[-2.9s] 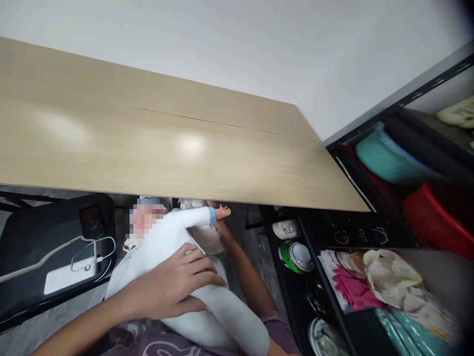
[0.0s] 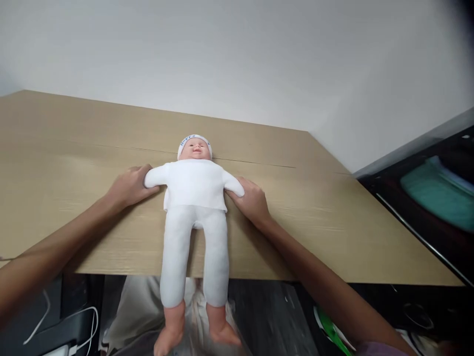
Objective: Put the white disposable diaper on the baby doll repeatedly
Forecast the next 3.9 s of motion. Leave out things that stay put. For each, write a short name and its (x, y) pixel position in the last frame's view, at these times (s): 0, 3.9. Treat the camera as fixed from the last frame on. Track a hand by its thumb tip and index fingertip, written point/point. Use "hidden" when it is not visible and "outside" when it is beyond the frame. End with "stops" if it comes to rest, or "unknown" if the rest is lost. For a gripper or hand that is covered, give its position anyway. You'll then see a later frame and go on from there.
baby doll in white outfit: (195, 188) (201, 155)
left hand: (159, 185)/(151, 179) (197, 333)/(184, 297)
right hand: (227, 187)/(229, 183) (175, 286)/(182, 246)

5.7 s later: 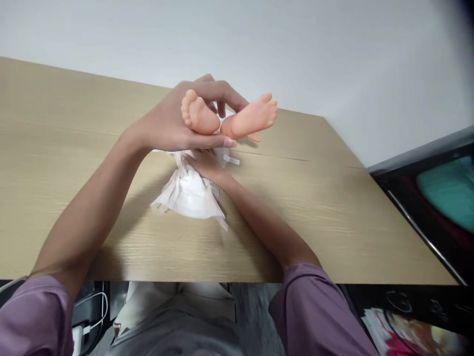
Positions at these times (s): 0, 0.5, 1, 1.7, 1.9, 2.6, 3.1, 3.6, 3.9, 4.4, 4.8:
baby doll in white outfit: (215, 127) (196, 122) (202, 134) stops
white disposable diaper: (193, 188) (194, 187) (197, 186) (196, 186) (195, 177) (199, 149) (198, 160) (196, 167) (197, 166) (196, 167) (196, 163)
left hand: (240, 144)/(239, 118) (230, 174)/(234, 149) (173, 191)/(181, 181) (177, 208)/(180, 189) (173, 187)/(177, 183) (187, 127)/(178, 134) (195, 111)/(192, 119) (225, 168)/(223, 151) (224, 170)/(225, 147) (223, 166)/(226, 134) (164, 154)/(156, 154)

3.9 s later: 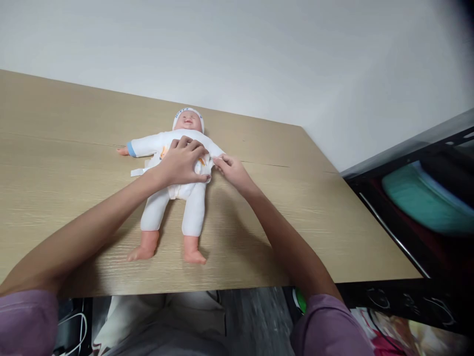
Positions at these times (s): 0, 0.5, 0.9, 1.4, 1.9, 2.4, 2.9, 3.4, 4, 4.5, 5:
left hand: (208, 178)/(209, 157) (205, 175)/(208, 144) (149, 164)/(141, 164) (147, 163)/(135, 167) (174, 140)/(170, 148) (165, 145)/(159, 147) (176, 204)/(165, 202) (174, 196)/(169, 197) (173, 196)/(156, 185) (177, 193)/(174, 191) (171, 189)/(173, 182)
right hand: (210, 157)/(217, 168) (200, 176)/(194, 159) (189, 155)/(187, 147) (163, 159)/(162, 145) (168, 149)/(164, 136) (182, 146)/(170, 141) (190, 207)/(190, 204) (186, 202)/(185, 201) (191, 194)/(198, 192) (187, 198)/(192, 202) (192, 195)/(196, 195)

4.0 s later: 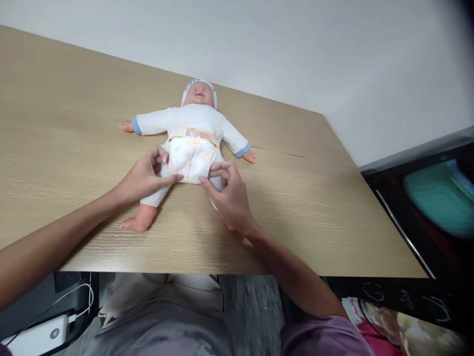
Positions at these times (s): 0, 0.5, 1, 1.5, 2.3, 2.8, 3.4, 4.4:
baby doll in white outfit: (196, 126) (196, 126) (196, 126) (195, 127) (250, 312) (207, 341) (205, 343) (202, 345)
white disposable diaper: (192, 157) (192, 159) (192, 158) (194, 160) outside outside outside outside
left hand: (182, 177)/(164, 164) (187, 174)/(183, 172) (181, 169)/(182, 163) (162, 136)/(155, 123) (167, 341)/(158, 314) (145, 352)/(144, 312) (125, 346)/(93, 349) outside/(83, 347)
right hand: (201, 177)/(209, 175) (196, 180)/(202, 185) (202, 178)/(206, 178) (233, 150)/(237, 137) (301, 239)/(286, 216) (255, 325)/(231, 309) (242, 313)/(222, 297) (241, 317)/(219, 302)

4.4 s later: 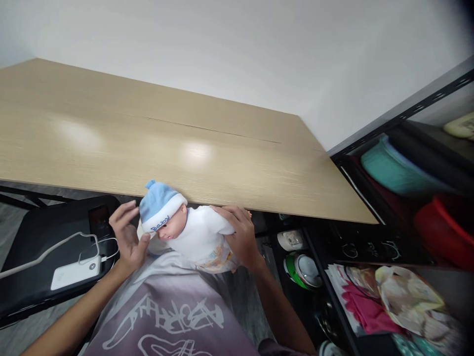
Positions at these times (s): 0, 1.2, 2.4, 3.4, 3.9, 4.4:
baby doll in white outfit: (201, 235) (201, 240) (199, 243) (148, 251) (149, 245) (150, 234)
white disposable diaper: (220, 258) (223, 258) (223, 257) (185, 256) (185, 253) (180, 238)
right hand: (226, 224)/(211, 208) (224, 225)/(209, 213) (222, 225)/(205, 214) (161, 217)/(141, 212) (163, 215)/(151, 209) (166, 204)/(166, 204)

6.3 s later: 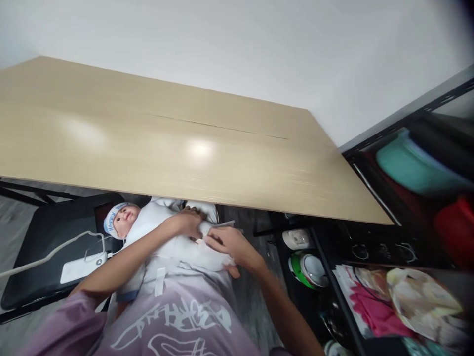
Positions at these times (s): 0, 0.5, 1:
white disposable diaper: (194, 229) (213, 245) hidden
left hand: (199, 240)/(201, 222) (204, 228)/(201, 215) (192, 221)/(188, 210)
right hand: (208, 239)/(211, 247) (209, 250)/(204, 240) unknown

